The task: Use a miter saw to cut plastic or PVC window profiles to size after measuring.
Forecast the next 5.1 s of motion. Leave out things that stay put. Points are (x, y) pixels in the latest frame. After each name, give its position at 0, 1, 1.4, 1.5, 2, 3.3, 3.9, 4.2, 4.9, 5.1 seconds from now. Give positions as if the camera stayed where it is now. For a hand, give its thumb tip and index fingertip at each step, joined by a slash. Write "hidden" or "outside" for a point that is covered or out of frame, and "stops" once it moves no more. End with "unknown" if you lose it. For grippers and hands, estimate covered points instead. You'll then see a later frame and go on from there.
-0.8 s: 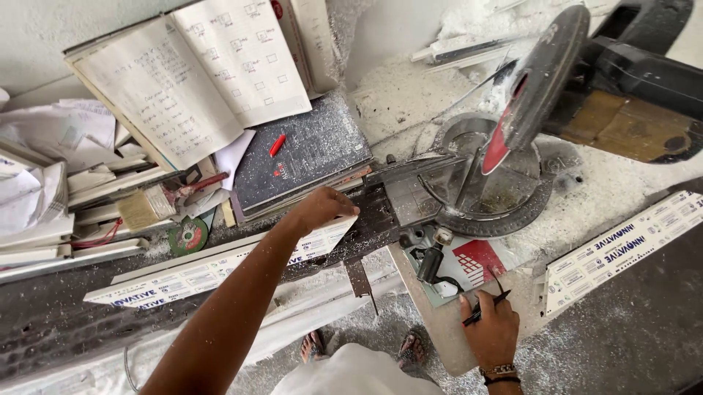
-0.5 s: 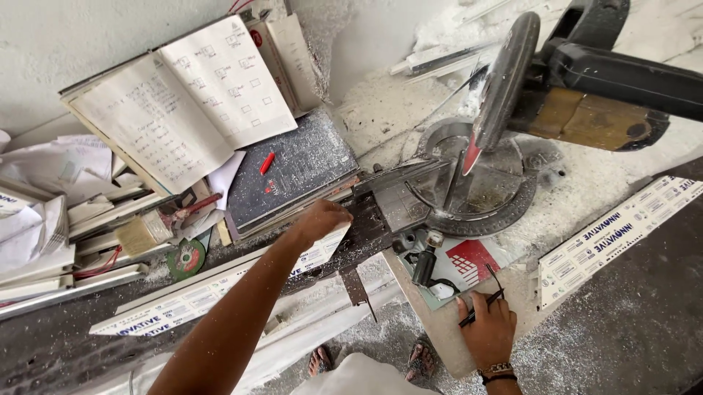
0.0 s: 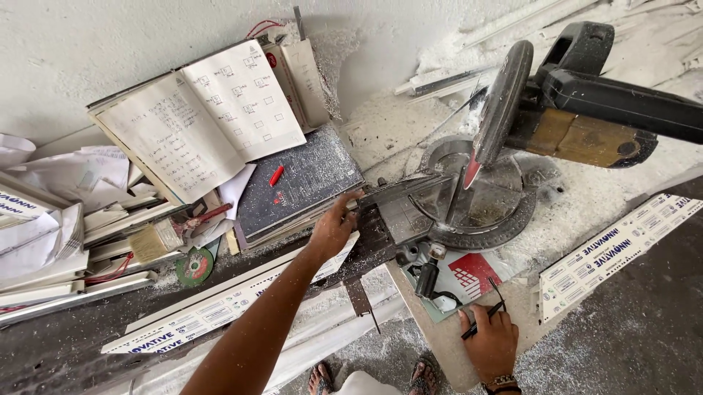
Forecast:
white PVC profile with printed film: (236, 303) (307, 258) (335, 229) (336, 228) (340, 228) (346, 223) stops
black marker pen with red end: (482, 319) (594, 118) (547, 83) (550, 86) (540, 123) (537, 141) (543, 141) (535, 144) (529, 159) (529, 162)
miter saw: (514, 110) (514, 110) (503, 117) (505, 117) (497, 132) stops
left hand: (354, 213)/(356, 207) (366, 263)/(361, 224) (399, 223)/(397, 198) (400, 224)/(398, 198) (404, 216)/(406, 192) (410, 212)/(414, 190) stops
right hand: (462, 313)/(475, 308) (550, 93)/(595, 69) (525, 86)/(553, 85) (525, 88)/(553, 88) (515, 108)/(536, 100) (512, 123)/(532, 114) (518, 122)/(537, 117) (512, 127)/(531, 117) (512, 136)/(527, 129) (512, 138)/(527, 130)

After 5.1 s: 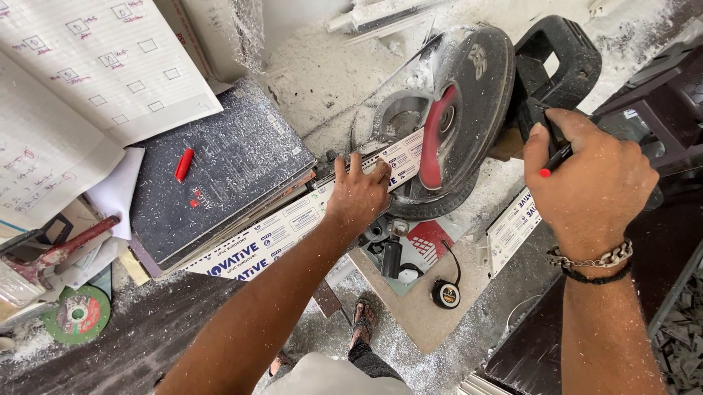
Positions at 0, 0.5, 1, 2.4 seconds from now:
black marker pen with red end: (558, 158) (542, 177) (521, 196) (513, 198)
miter saw: (485, 108) (480, 113) (471, 120) (486, 124)
right hand: (540, 127)/(555, 116) (527, 144)/(543, 129) (511, 161)/(525, 151) (514, 159)/(529, 154)

